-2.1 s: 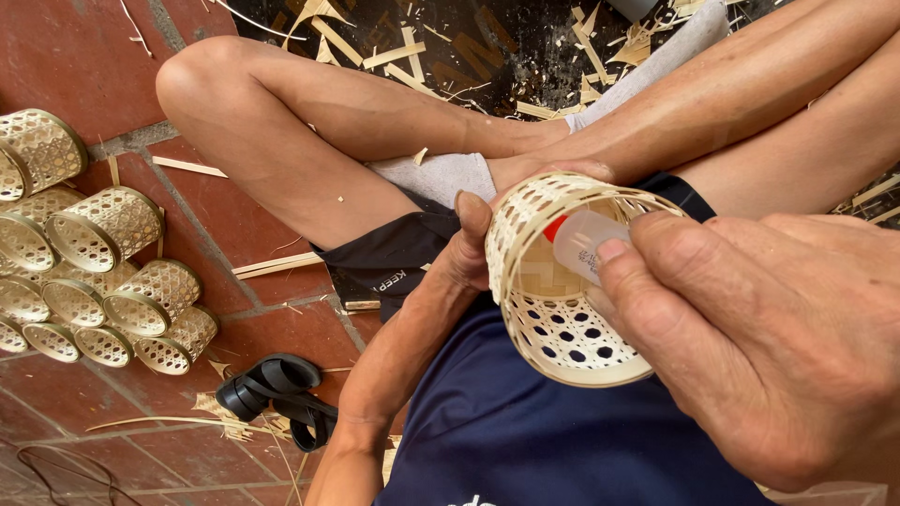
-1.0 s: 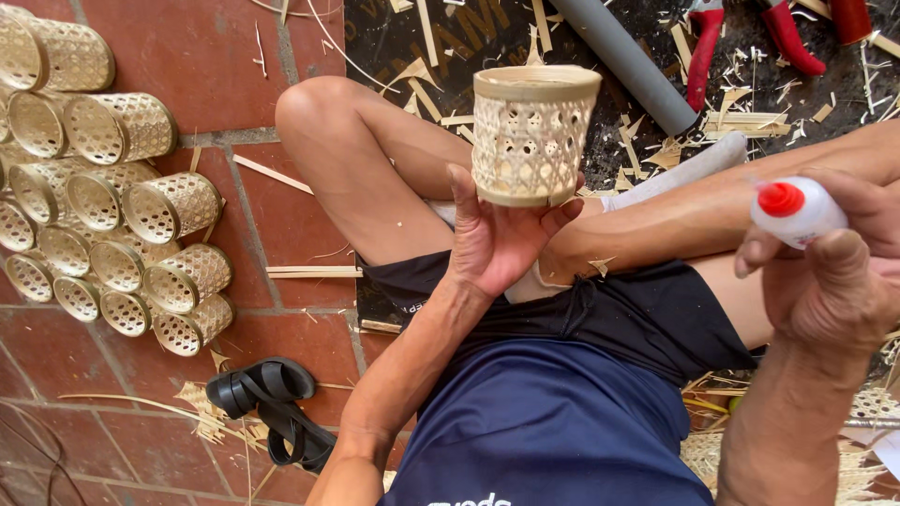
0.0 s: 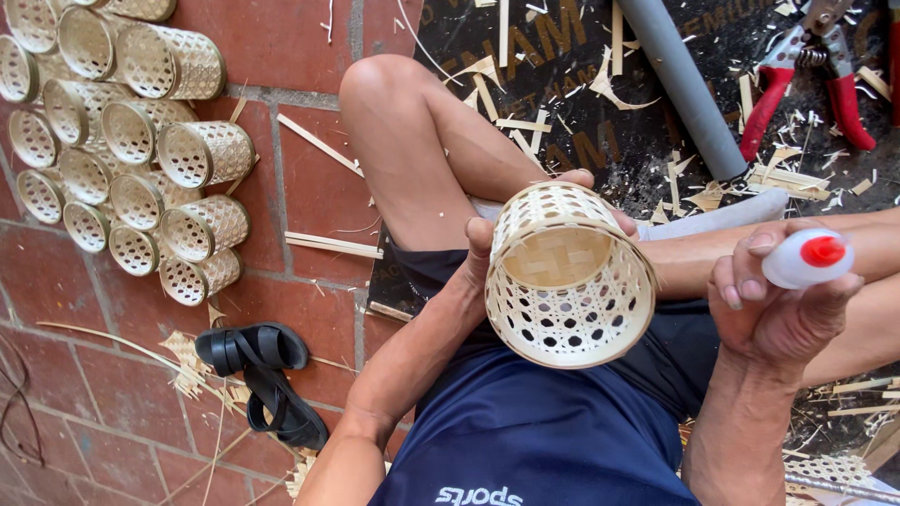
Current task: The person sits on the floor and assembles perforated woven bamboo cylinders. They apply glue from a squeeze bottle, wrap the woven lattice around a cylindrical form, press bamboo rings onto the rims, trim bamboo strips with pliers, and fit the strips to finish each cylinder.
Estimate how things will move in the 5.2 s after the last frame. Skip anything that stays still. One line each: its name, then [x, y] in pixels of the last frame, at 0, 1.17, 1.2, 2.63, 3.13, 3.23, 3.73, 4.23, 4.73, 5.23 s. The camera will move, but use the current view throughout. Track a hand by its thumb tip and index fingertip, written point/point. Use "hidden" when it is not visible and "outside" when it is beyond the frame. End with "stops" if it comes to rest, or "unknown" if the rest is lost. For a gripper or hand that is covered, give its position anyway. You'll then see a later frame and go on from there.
woven bamboo cylinder with base: [568, 274] [297, 218] [297, 211] [222, 91] stops
glue bottle with red nozzle: [807, 259] [855, 112] [853, 109] outside outside outside outside hidden hidden hidden
bunch of bamboo scraps: hidden hidden hidden hidden [497, 124] [497, 124] outside hidden hidden hidden
left hand: [471, 230]/[588, 181] [293, 237]/[312, 214] [298, 234]/[312, 211] [277, 106]/[270, 93] [571, 187]/[592, 172] [582, 194]/[629, 179] outside [539, 167]/[555, 148] [514, 138]/[520, 112] [581, 201]/[594, 197]
right hand: [859, 293]/[786, 256] [805, 139]/[778, 125] [805, 137]/[777, 124] outside unknown

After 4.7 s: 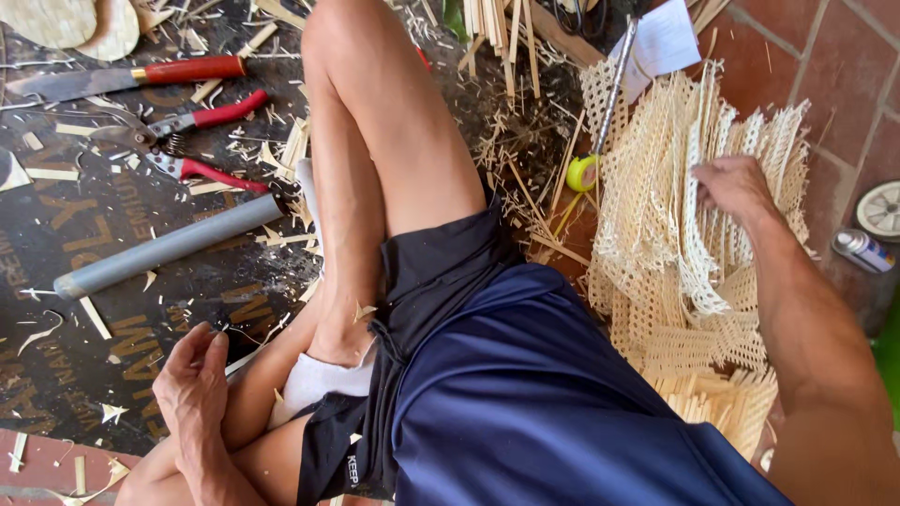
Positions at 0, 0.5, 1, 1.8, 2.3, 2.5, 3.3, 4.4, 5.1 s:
perforated woven bamboo strip: [697, 218] [434, 12] outside [164, 446] [133, 456] [141, 462] [82, 450] [83, 410] [102, 465]
dark metal scissors: [579, 14] [579, 14] [579, 14] [579, 14] [579, 14] [579, 14] [579, 14] [500, 83] [212, 271]
left hand: [219, 339]/[202, 328] [264, 299]/[266, 285] [244, 352]/[234, 338] [226, 346]/[218, 335] [171, 320]/[163, 313] [189, 337]/[178, 328] [142, 361]/[152, 355] [178, 262]/[166, 253] [145, 300]/[154, 269]
right hand: [688, 165]/[692, 169] [542, 78]/[548, 59] outside [213, 246]/[206, 242] [210, 139]/[169, 66] [204, 127]/[168, 69] [508, 42]/[509, 31] [453, 86]/[445, 30] [274, 309]/[206, 273]

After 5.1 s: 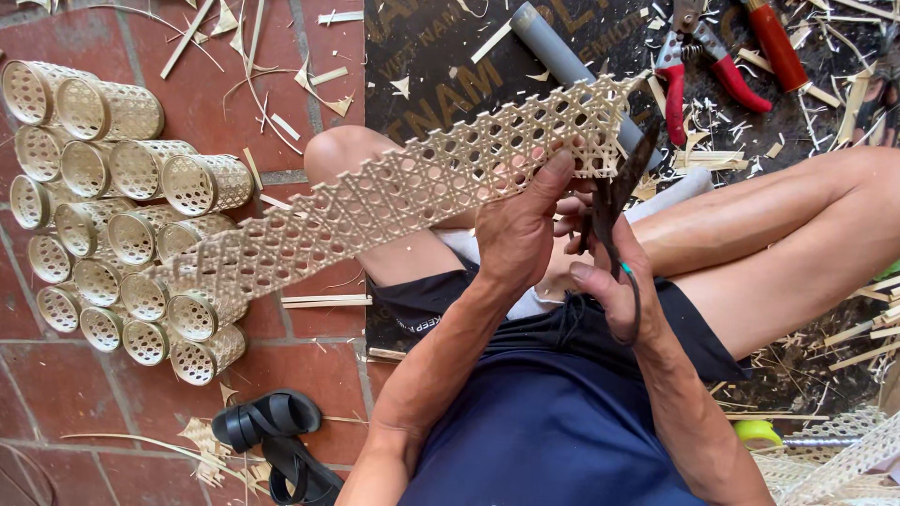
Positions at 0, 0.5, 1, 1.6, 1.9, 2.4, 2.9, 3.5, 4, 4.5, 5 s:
perforated woven bamboo strip: [408, 190] [420, 213] [428, 211] [433, 209] [402, 194] [470, 287] [491, 324] [479, 330] [490, 312] [490, 345] [497, 331]
dark metal scissors: [613, 218] [629, 217] [634, 208] [642, 203] [850, 134] [687, 248] [673, 274] [693, 281] [666, 282] [671, 280] [796, 218]
left hand: [556, 160]/[576, 147] [569, 177]/[581, 160] [574, 216]/[576, 200] [563, 226]/[577, 224] [512, 208]/[522, 195] [546, 224]/[537, 194] [530, 290]/[519, 264] [533, 298]/[523, 279] [473, 280]/[492, 177] [524, 313]/[554, 244] [514, 282]/[546, 218]
right hand: [572, 271]/[577, 188] [583, 267]/[591, 208] [595, 254]/[595, 220] [605, 241]/[607, 211] [787, 160]/[824, 118] [678, 265]/[719, 210] [686, 303]/[699, 232] [692, 299]/[696, 262] [695, 301]/[689, 236] [708, 305]/[700, 242] [827, 232]/[823, 199]

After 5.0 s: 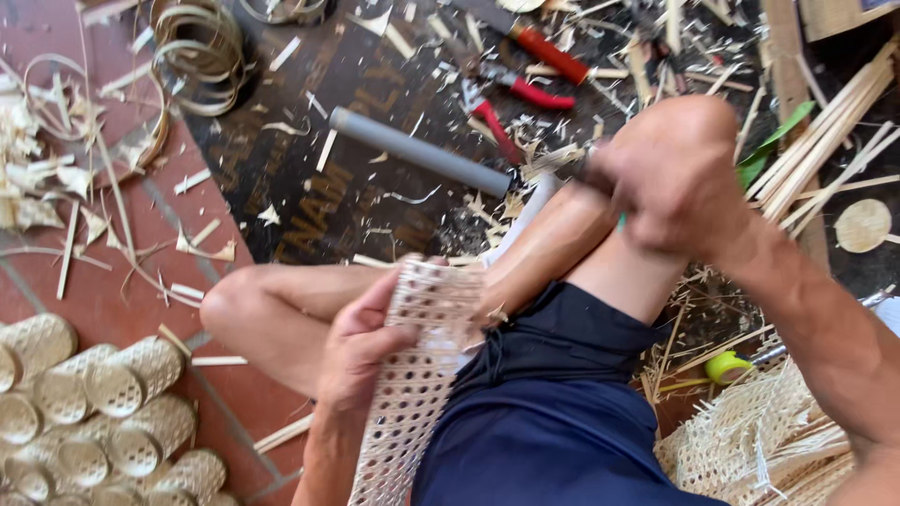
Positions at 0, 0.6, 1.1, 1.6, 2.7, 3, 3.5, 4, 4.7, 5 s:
perforated woven bamboo strip: [415, 379] [404, 306] [389, 316] [395, 287] [267, 249] [300, 254] [269, 333] [357, 328] [303, 321] [308, 304]
left hand: [409, 330]/[417, 260] [368, 232]/[337, 176] [319, 221]/[311, 208] [313, 211]/[307, 193] [113, 290]/[87, 278] [142, 274]/[125, 257] [212, 299]/[194, 284] [340, 346]/[325, 343] [321, 364]/[305, 353] [338, 342]/[327, 329]
right hand: [639, 170]/[619, 148] [635, 74]/[630, 64] [301, 225]/[297, 218] [316, 204]/[311, 199] [439, 240]/[438, 250] [448, 258]/[463, 231] [346, 341]/[334, 331] [349, 312]/[344, 283] [356, 328]/[346, 320] [352, 309]/[356, 316]

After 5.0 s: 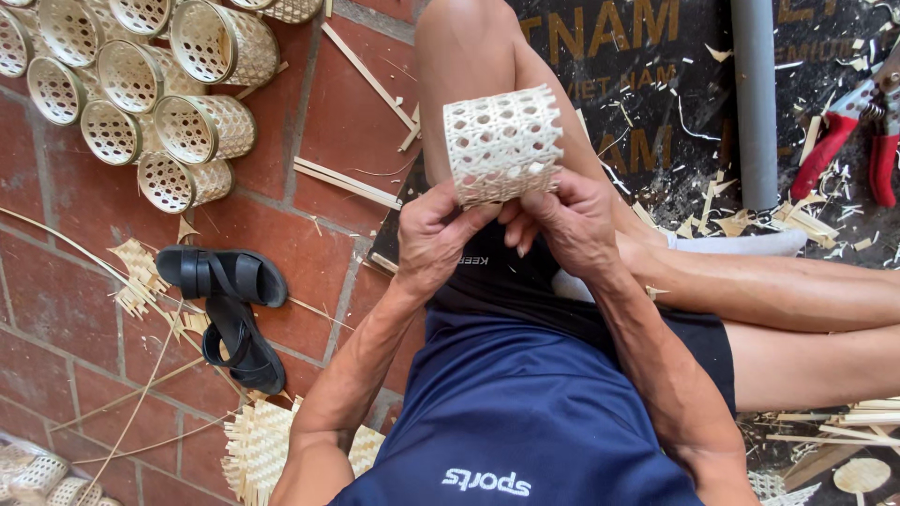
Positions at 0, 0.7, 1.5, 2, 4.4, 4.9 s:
perforated woven bamboo strip: [502, 145] [482, 132] [459, 116] [451, 113] [467, 142] [474, 145]
left hand: [493, 207]/[496, 185] [460, 170]/[473, 165] [454, 161]/[463, 161] [440, 154]/[447, 164] [485, 188]/[435, 82] [490, 203]/[439, 95]
right hand: [534, 193]/[517, 197] [530, 163]/[527, 168] [492, 153]/[490, 163] [482, 159]/[481, 171] unknown

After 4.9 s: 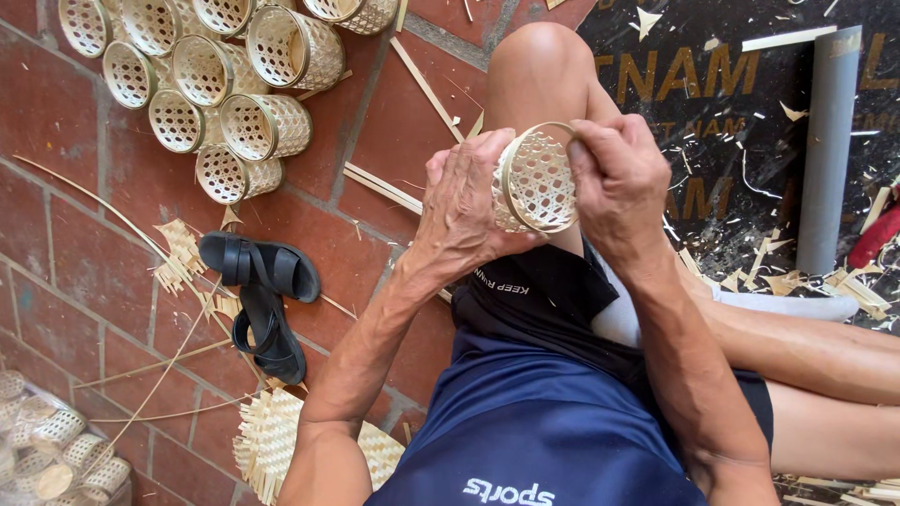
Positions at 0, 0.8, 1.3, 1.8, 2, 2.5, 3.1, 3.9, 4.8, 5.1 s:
perforated woven bamboo strip: [534, 183] [534, 205] [519, 206] [521, 204] [522, 216] [519, 216] [531, 213] [769, 175] [737, 148] [739, 160]
thin bamboo ring: [546, 177] [544, 203] [527, 203] [530, 202] [527, 213] [536, 214] [541, 209] [778, 174] [744, 147] [747, 156]
left hand: [540, 239]/[509, 133] [555, 238]/[505, 159] [545, 248]/[495, 165] [546, 246]/[499, 166] [545, 256]/[498, 178] [538, 254]/[501, 167] [556, 246]/[521, 166] [751, 205]/[787, 128] [705, 128]/[714, 107] [721, 128]/[726, 124]
right hand: [578, 139]/[579, 122] [564, 160]/[564, 157] [547, 155]/[551, 154] [545, 150]/[548, 146] [539, 164]/[545, 166] [547, 167]/[551, 152] [568, 166]/[572, 154] [838, 174]/[854, 152] [807, 130]/[834, 113] [800, 144]/[811, 140]

